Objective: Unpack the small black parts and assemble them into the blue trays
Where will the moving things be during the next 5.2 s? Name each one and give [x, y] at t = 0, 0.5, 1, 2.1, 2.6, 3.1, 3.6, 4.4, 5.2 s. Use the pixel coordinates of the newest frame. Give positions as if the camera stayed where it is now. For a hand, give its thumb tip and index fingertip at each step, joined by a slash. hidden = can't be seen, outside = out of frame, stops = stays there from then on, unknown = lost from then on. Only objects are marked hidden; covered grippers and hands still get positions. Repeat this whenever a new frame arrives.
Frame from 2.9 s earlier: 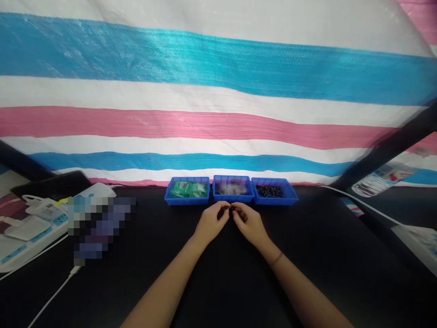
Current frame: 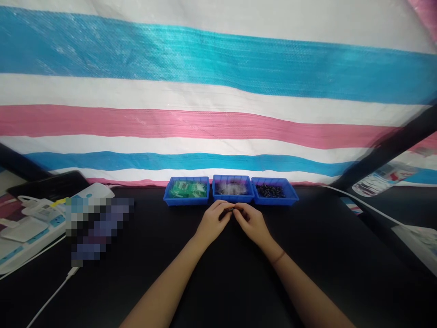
right hand: [236, 211]/[232, 208] [237, 211]/[233, 207] [236, 212]/[234, 209] [236, 213]/[232, 207] [236, 214]/[233, 209] [237, 213]/[232, 206] [262, 197]/[274, 184] [239, 211]/[234, 209] [236, 211]/[233, 209]

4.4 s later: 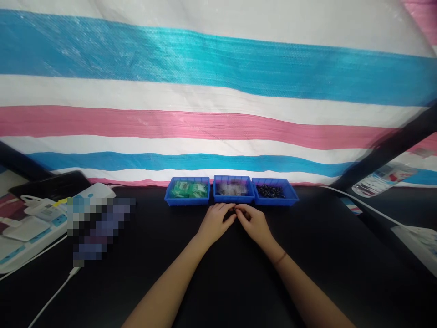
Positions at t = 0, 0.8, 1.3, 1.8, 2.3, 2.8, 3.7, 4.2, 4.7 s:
left hand: [234, 215]/[237, 206] [231, 211]/[236, 208] [232, 212]/[234, 209] [232, 211]/[234, 208] [231, 210]/[238, 208] [230, 210]/[235, 206] [227, 214]/[229, 214] [227, 216]/[230, 213] [226, 212]/[229, 209]
right hand: [239, 211]/[234, 209] [237, 211]/[234, 209] [235, 212]/[234, 211] [236, 213]/[232, 208] [237, 213]/[233, 209] [237, 212]/[233, 208] [234, 216]/[232, 220] [232, 216]/[235, 223] [232, 217]/[238, 228]

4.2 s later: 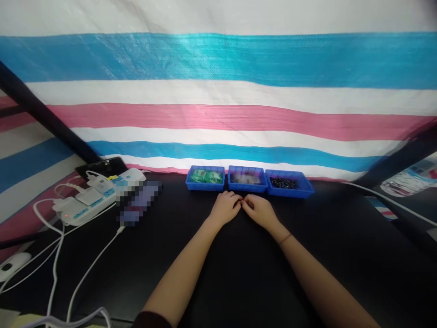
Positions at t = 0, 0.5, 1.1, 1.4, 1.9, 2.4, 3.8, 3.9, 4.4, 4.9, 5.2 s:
blue plastic tray: [206, 179] [206, 179] [206, 179] [205, 179] [193, 204] [227, 217] [289, 200] [299, 200] [257, 201] [196, 182] [206, 177]
bunch of small green plastic bags: [206, 177] [206, 177] [206, 177] [205, 177] [194, 203] [227, 218] [255, 218] [257, 218] [234, 220] stops
left hand: [239, 202]/[242, 201] [239, 199]/[241, 197] [232, 186]/[236, 184] [198, 191]/[201, 190] [194, 214]/[187, 199] [224, 231]/[226, 204] [255, 239]/[255, 209] [256, 242]/[256, 215] [249, 222]/[251, 216] [191, 190]/[196, 187] [200, 185]/[205, 181]
right hand: [244, 202]/[247, 209] [245, 204]/[249, 215] [245, 202]/[250, 214] [245, 203]/[251, 215] [239, 209]/[248, 221] [242, 242]/[239, 203] [297, 211]/[293, 183] [314, 207]/[302, 183] [258, 222]/[260, 190] [242, 236]/[240, 207] [242, 235]/[241, 205]

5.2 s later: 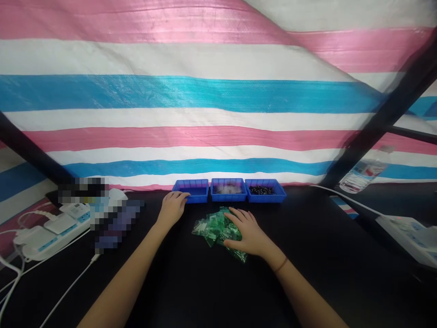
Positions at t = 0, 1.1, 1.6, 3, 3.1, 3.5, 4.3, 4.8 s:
blue plastic tray: [229, 190] [229, 190] [229, 190] [229, 190] [219, 190] [204, 208] [219, 221] [206, 217]
bunch of small green plastic bags: [217, 231] [228, 226] [228, 228] [208, 235] stops
bunch of small clear plastic bags: [228, 189] [228, 189] [228, 189] [228, 189] [219, 188] [208, 206] [223, 224] [210, 231]
left hand: [184, 199]/[190, 195] [234, 255]/[226, 215] [225, 239]/[225, 222] [228, 249]/[229, 220] [229, 251]/[228, 221] [221, 237]/[203, 200] [228, 259]/[220, 210] [228, 253]/[221, 213]
right hand: [225, 244]/[224, 214] [240, 211]/[242, 198] [239, 220]/[235, 213] [236, 200]/[232, 191] [234, 196]/[231, 194] [245, 216]/[237, 212] [242, 231]/[251, 192] [229, 234]/[225, 192]

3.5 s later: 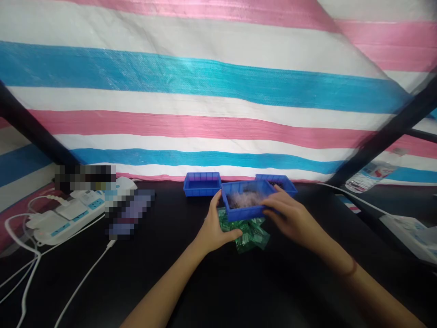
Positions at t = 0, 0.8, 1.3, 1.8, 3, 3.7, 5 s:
blue plastic tray: [247, 200] [265, 212] [256, 208] [274, 204] hidden [239, 185] [241, 184]
bunch of small green plastic bags: [247, 232] [247, 232] [247, 232] [247, 232] [247, 232] [247, 232] [243, 214]
bunch of small clear plastic bags: [245, 199] [256, 216] [239, 223] [239, 223] [239, 223] [239, 223] [233, 210]
left hand: [240, 229]/[220, 192] [245, 250]/[236, 204] [243, 245]/[236, 206] [242, 235]/[237, 208] [260, 230]/[254, 214] [216, 202]/[215, 187] [223, 214]/[228, 198]
right hand: [267, 210]/[259, 206] [266, 224]/[272, 187] [251, 227]/[247, 186] [272, 224]/[264, 180] unknown

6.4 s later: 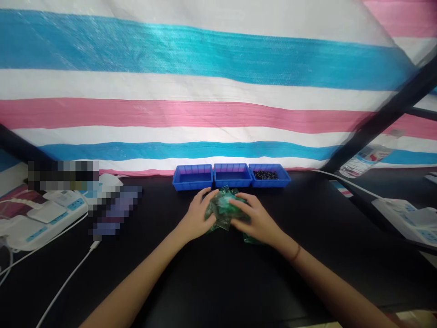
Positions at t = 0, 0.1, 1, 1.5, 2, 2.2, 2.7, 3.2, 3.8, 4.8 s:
blue plastic tray: [269, 176] [269, 176] [269, 176] [269, 176] [272, 191] [272, 192] [270, 195] [219, 193] [215, 194] [213, 185]
bunch of small green plastic bags: [228, 210] [227, 213] [227, 211] [234, 221] stops
bunch of small clear plastic bags: [223, 207] [222, 211] [225, 207] [233, 217] stops
heap of small black parts: [266, 175] [266, 175] [266, 175] [266, 175] [271, 191] [271, 190] [269, 197] [225, 198] hidden [222, 202]
left hand: [211, 213]/[217, 191] [210, 219]/[217, 197] [209, 207]/[216, 197] [220, 220]/[225, 202] [229, 231]/[230, 207] [224, 227]/[225, 202] [224, 229]/[223, 201] [225, 230]/[221, 200] [224, 226]/[224, 205] [224, 226]/[224, 207]
right hand: [238, 221]/[231, 201] [237, 240]/[229, 208] [239, 221]/[235, 203] [266, 195]/[263, 184] [283, 205]/[288, 191] [279, 207]/[289, 183] [285, 201]/[293, 173] [232, 202]/[229, 171] [222, 204]/[209, 175] [232, 192]/[209, 165]

